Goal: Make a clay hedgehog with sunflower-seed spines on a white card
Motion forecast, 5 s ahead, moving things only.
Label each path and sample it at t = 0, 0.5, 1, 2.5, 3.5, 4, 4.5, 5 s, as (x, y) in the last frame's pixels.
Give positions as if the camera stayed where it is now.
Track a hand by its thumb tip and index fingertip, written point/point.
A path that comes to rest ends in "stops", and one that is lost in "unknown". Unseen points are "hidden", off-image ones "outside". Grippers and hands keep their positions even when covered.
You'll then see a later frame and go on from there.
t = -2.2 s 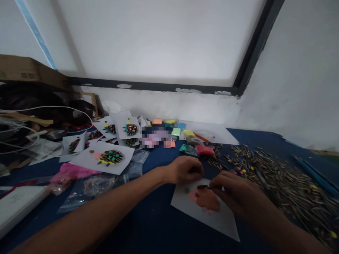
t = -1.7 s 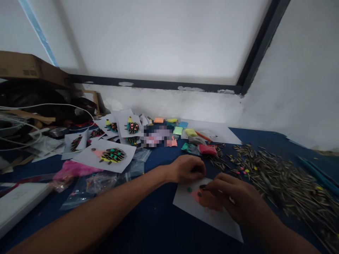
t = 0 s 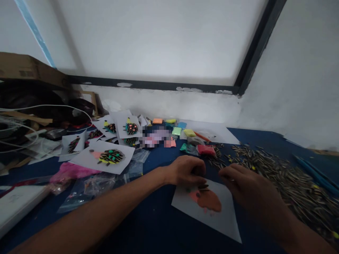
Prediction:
short dark twig piece: hidden hidden (223, 168) (207, 191) stops
left hand: (204, 183)/(202, 176) (204, 183)/(201, 176) (202, 181)/(202, 176) (207, 191)/(204, 176) (206, 186)/(203, 177) (206, 187)/(204, 178) (207, 187)/(204, 178) (207, 182)/(204, 178)
right hand: (223, 176)/(219, 180) (224, 172)/(218, 174) (227, 170)/(223, 173) (209, 191)/(205, 199) (202, 191)/(201, 197) (202, 192)/(202, 195) (203, 190)/(208, 197) (229, 175)/(223, 175)

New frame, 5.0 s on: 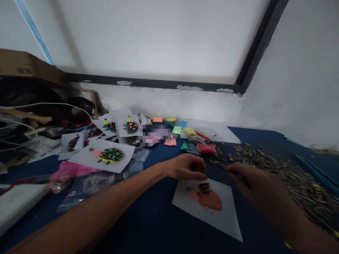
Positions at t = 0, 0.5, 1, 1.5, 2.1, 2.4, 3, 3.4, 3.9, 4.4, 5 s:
short dark twig piece: hidden hidden (234, 172) (219, 183) (209, 193) stops
left hand: (208, 181)/(205, 177) (201, 178)/(204, 177) (201, 179)/(204, 178) (202, 179)/(204, 177) (202, 179)/(203, 177) (201, 179)/(203, 176) (202, 179)/(203, 177) (202, 179)/(203, 177) (202, 179)/(203, 177) (200, 175)/(202, 176) (200, 173)/(202, 175)
right hand: (230, 173)/(224, 174) (238, 177)/(231, 181) (242, 180)/(236, 185) (225, 184)/(216, 186) (215, 192)/(210, 198) (206, 193)/(206, 201) (205, 193)/(202, 198) (204, 193)/(202, 199) (218, 185)/(219, 193) (226, 168)/(218, 164) (231, 169)/(229, 175)

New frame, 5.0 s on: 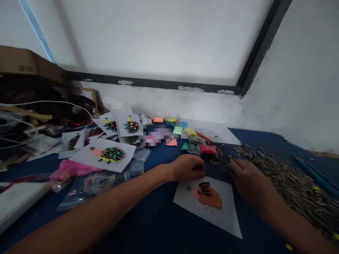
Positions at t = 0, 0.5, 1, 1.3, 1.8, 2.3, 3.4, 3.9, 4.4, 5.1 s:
short dark twig piece: hidden hidden (226, 179) (226, 179) (228, 170) (223, 173) (207, 194) stops
right hand: (232, 170)/(229, 176) (233, 177)/(230, 180) (235, 179)/(226, 182) (230, 179)/(226, 183) (235, 175)/(227, 174) (226, 174)/(221, 175) (209, 192)/(206, 199) (207, 194)/(206, 201) (205, 196)/(205, 204) (233, 175)/(233, 183)

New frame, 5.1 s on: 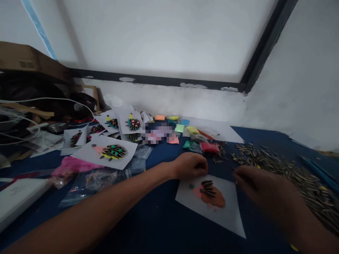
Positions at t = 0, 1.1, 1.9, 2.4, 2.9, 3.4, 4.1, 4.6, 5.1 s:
short dark twig piece: hidden (232, 177) (211, 196) (208, 194) stops
short dark twig piece: hidden hidden hidden hidden hidden hidden (239, 171) (236, 172) (227, 177)
right hand: (237, 174)/(237, 182) (239, 179)/(232, 182) (216, 196)/(208, 198) (211, 194)/(209, 200) (208, 193)/(206, 196) (208, 195)/(205, 199) (245, 173)/(240, 174) (239, 176)/(238, 183) (231, 178)/(224, 179)

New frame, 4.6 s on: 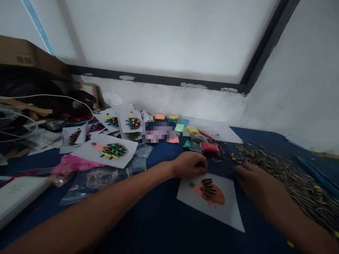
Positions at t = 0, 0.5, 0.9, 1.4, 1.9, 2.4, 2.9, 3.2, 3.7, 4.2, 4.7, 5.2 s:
short dark twig piece: (235, 171) (226, 176) (212, 193) (206, 197) stops
short dark twig piece: hidden hidden hidden hidden hidden hidden hidden hidden (221, 163) (222, 161) (218, 182) (213, 182)
right hand: (238, 175)/(237, 182) (230, 177)/(223, 178) (215, 193)/(210, 195) (213, 197)/(203, 195) (209, 194)/(204, 195) (210, 196)/(202, 193) (212, 196)/(204, 194) (228, 183)/(231, 195) (228, 167)/(220, 168) (226, 161)/(223, 166) (223, 182)/(218, 187) (221, 182)/(213, 186)

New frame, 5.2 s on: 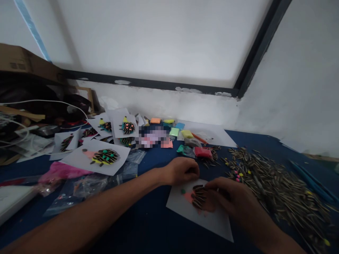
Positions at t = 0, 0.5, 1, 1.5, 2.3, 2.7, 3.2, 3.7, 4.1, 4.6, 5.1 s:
short dark twig piece: hidden hidden hidden hidden (216, 169) (217, 176) (209, 192) (207, 192) (206, 193) stops
left hand: (195, 177)/(196, 178) (195, 177)/(196, 178) (200, 181)/(198, 178) (195, 180)/(197, 181) (200, 182)/(198, 181) (206, 187)/(198, 181) (205, 187)/(196, 182) (204, 187)/(194, 182) stops
right hand: (211, 188)/(203, 192) (209, 187)/(205, 195) (209, 188)/(202, 194) (217, 174)/(209, 174) (222, 175)/(214, 175) (223, 179)/(215, 182) (216, 191)/(213, 199) (212, 191)/(210, 200) (212, 191)/(207, 198) (209, 193)/(207, 200) (224, 180)/(225, 189)

